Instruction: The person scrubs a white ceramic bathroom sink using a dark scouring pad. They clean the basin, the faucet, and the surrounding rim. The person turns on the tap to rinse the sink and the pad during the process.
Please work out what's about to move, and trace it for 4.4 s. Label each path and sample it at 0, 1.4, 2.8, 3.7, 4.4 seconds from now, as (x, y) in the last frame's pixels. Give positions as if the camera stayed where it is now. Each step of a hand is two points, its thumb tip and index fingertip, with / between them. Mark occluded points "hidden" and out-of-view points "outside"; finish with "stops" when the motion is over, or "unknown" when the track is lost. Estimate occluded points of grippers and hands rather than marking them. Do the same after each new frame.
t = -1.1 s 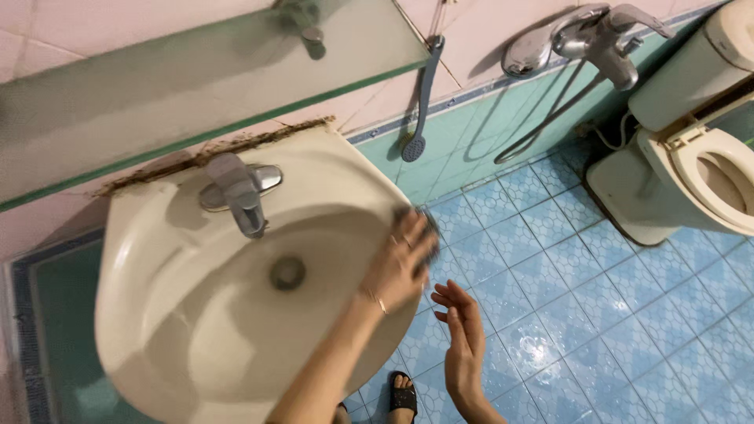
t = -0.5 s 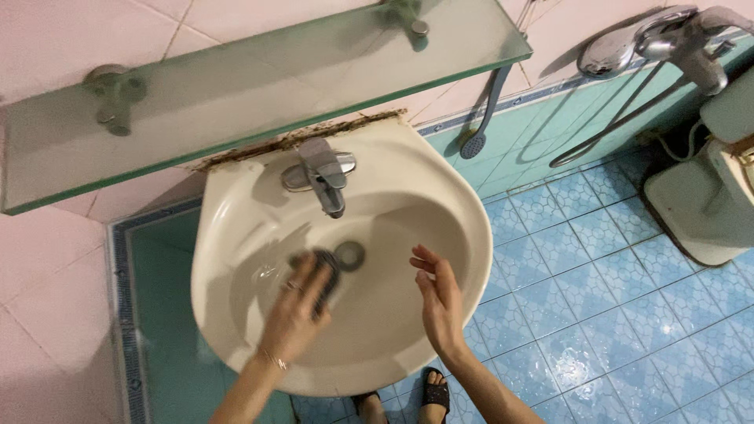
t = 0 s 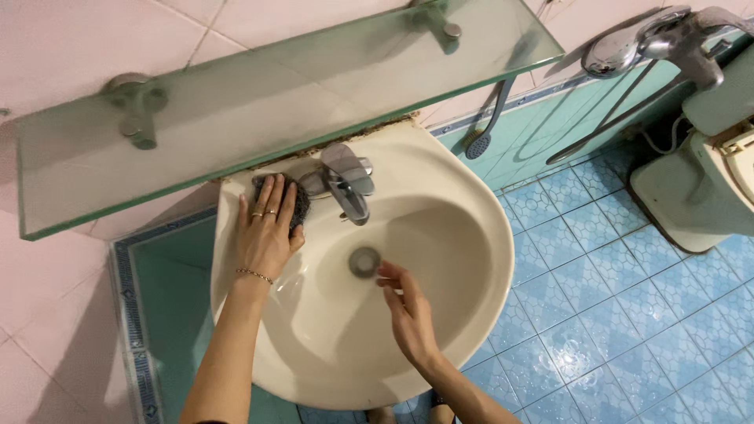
dark scouring pad: (284, 201) (349, 314) (377, 308) (378, 276) (403, 259)
left hand: (297, 228)/(290, 186) (353, 274)/(348, 253) (357, 265)/(365, 259) (364, 260)/(368, 259) (378, 270)/(367, 237)
right hand: (388, 289)/(382, 265) (338, 330)/(338, 298) (388, 334)/(380, 296) (393, 300)/(379, 266) (404, 285)/(395, 250)

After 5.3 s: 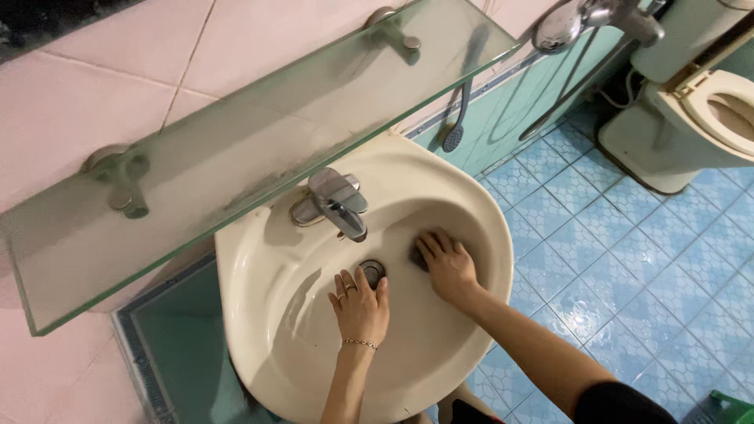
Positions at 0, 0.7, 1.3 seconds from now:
dark scouring pad: (425, 252) (457, 288) (430, 309)
left hand: (384, 282)/(355, 268) (390, 286)/(372, 268) (400, 287)/(379, 272)
right hand: (437, 274)/(421, 239) (465, 298)/(455, 280) (442, 324)/(436, 302)

